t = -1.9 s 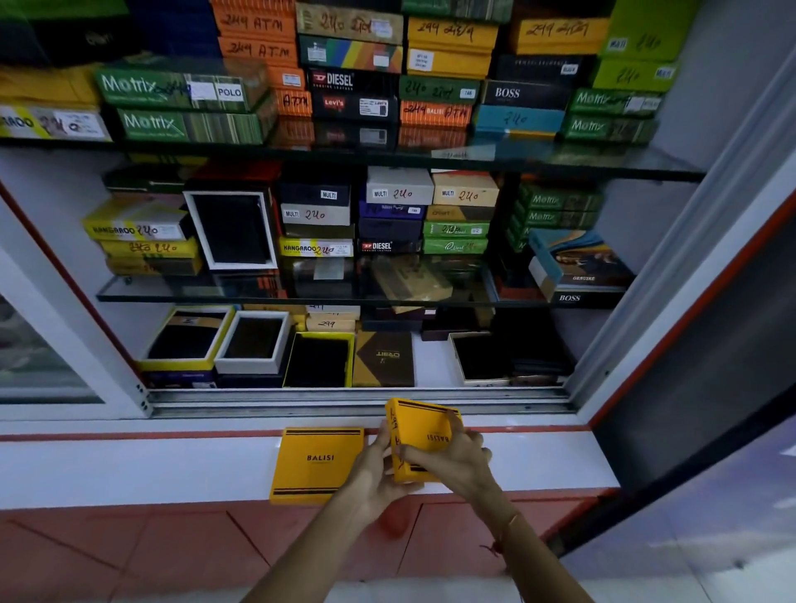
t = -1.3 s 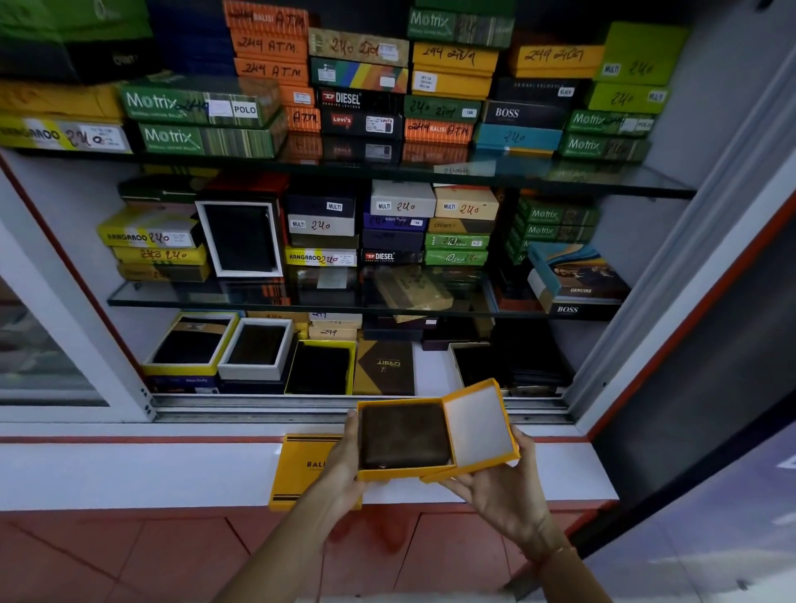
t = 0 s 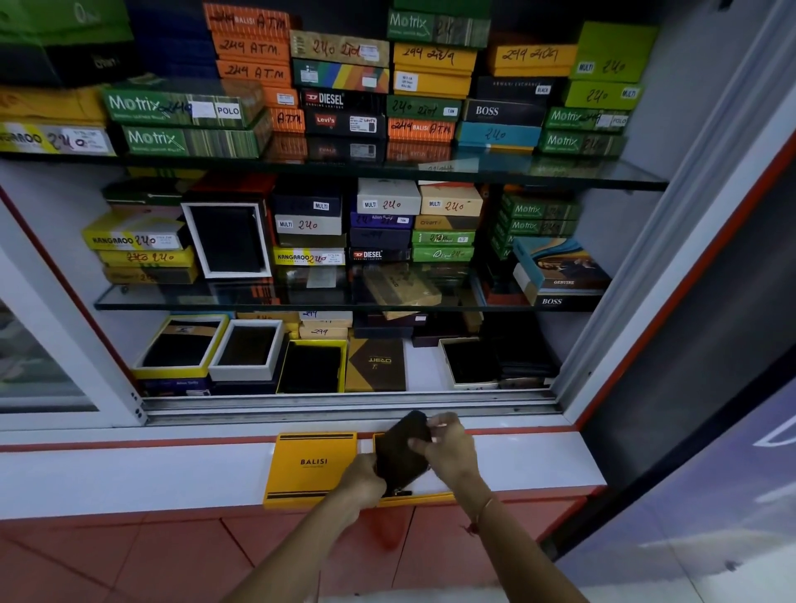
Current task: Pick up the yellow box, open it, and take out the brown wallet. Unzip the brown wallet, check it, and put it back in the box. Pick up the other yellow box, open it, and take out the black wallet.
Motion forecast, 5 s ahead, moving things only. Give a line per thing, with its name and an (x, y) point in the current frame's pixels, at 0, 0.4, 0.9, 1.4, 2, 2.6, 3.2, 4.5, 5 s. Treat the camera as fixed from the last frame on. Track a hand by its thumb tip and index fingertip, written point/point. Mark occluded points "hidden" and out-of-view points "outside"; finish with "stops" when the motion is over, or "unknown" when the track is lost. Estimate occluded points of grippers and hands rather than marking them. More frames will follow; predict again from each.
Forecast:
brown zip wallet: (403, 451) (416, 389) (399, 361) (362, 371) (347, 352) (401, 388) (399, 463) (368, 481) (368, 481)
yellow Balisi box: (311, 468) (311, 468) (311, 468) (311, 468) (311, 468) (311, 468) (311, 468) (291, 432) (290, 430)
left hand: (389, 484)/(393, 469) (397, 436)/(379, 368) (396, 384)/(369, 361) (327, 388)/(358, 377) (324, 374)/(337, 355) (387, 409)/(378, 383) (395, 487)/(387, 459) (251, 413)/(288, 421) (248, 425)/(273, 442)
right hand: (412, 442)/(429, 427) (449, 377)/(449, 366) (409, 389)/(416, 386) (419, 365)/(408, 361) (423, 335)/(416, 340) (407, 409)/(403, 403) (406, 493)/(422, 481) (312, 396)/(335, 388) (337, 415)/(316, 422)

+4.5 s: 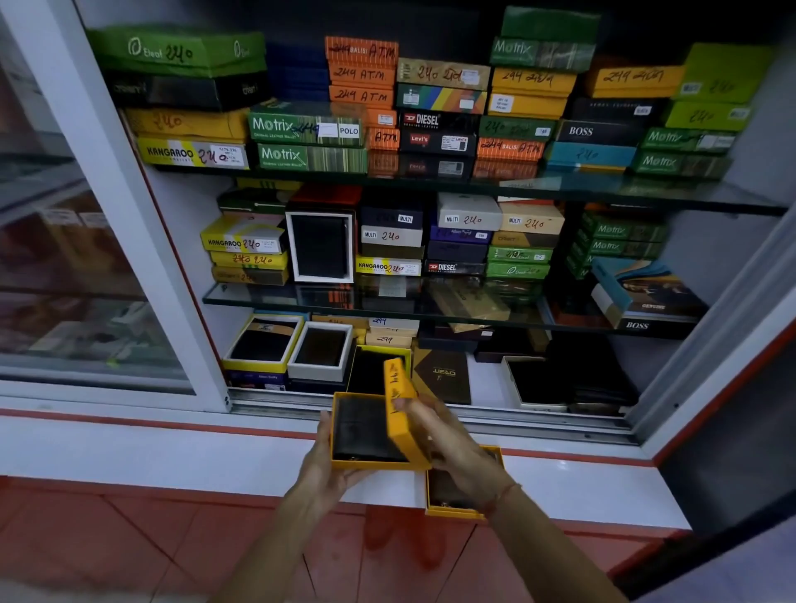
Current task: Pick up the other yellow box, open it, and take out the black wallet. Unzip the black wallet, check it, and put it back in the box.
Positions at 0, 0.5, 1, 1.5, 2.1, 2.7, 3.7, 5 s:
yellow Balisi box: (373, 433) (372, 431) (360, 471) (372, 482) (386, 480) (386, 480) (386, 480) (393, 385)
black zip wallet: (366, 429) (369, 427) (360, 468) (368, 461) (392, 375) (389, 382) (390, 362) (392, 383)
left hand: (333, 411)/(363, 423) (330, 422)/(349, 442) (322, 475)/(328, 474) (342, 501)/(331, 448) (385, 400)/(359, 377) (355, 392)/(386, 381) (365, 381)/(352, 359) (365, 399)/(357, 393)
right hand: (399, 400)/(411, 395) (415, 422)/(392, 426) (391, 473)/(395, 453) (377, 450)/(393, 443) (392, 407)/(398, 404) (414, 388)/(406, 390) (381, 390)/(380, 383) (424, 394)/(439, 379)

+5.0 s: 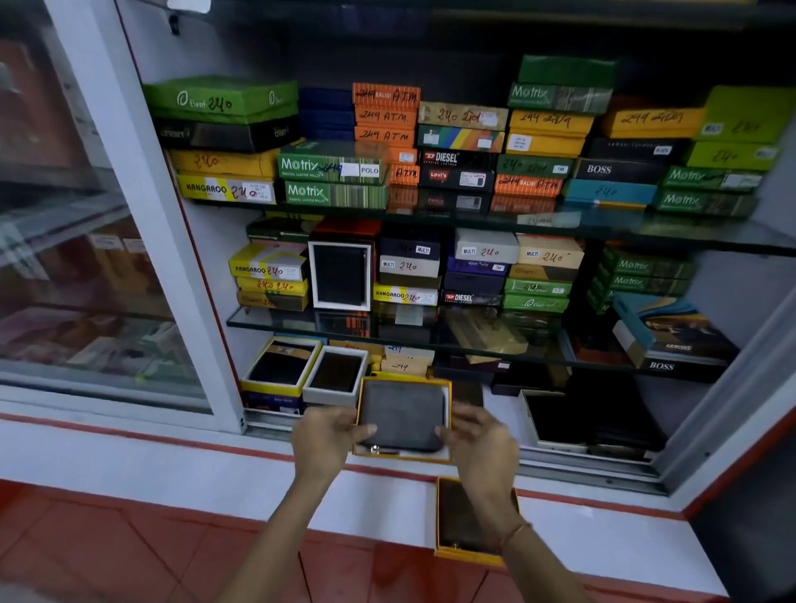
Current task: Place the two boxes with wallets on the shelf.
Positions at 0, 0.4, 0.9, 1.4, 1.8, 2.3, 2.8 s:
yellow Balisi box: (473, 522) (473, 522) (473, 522) (473, 522) (475, 522) (510, 386) (512, 302)
brown zip wallet: (466, 518) (466, 518) (466, 518) (466, 518) (477, 520) (515, 384) (517, 298)
yellow Balisi box: (403, 418) (427, 300) (419, 287) stops
black zip wallet: (403, 415) (427, 300) (419, 287) stops
left hand: (375, 431)/(367, 423) (394, 318)/(380, 298) (384, 306)/(379, 285) (414, 390)/(417, 394) (456, 522)/(446, 532) (489, 395)/(472, 383) (492, 308)/(477, 293)
right hand: (434, 429)/(450, 414) (457, 315)/(470, 295) (446, 302)/(459, 287) (499, 387)/(495, 389) (505, 538)/(513, 540) (546, 409)/(562, 398) (541, 317)/(557, 304)

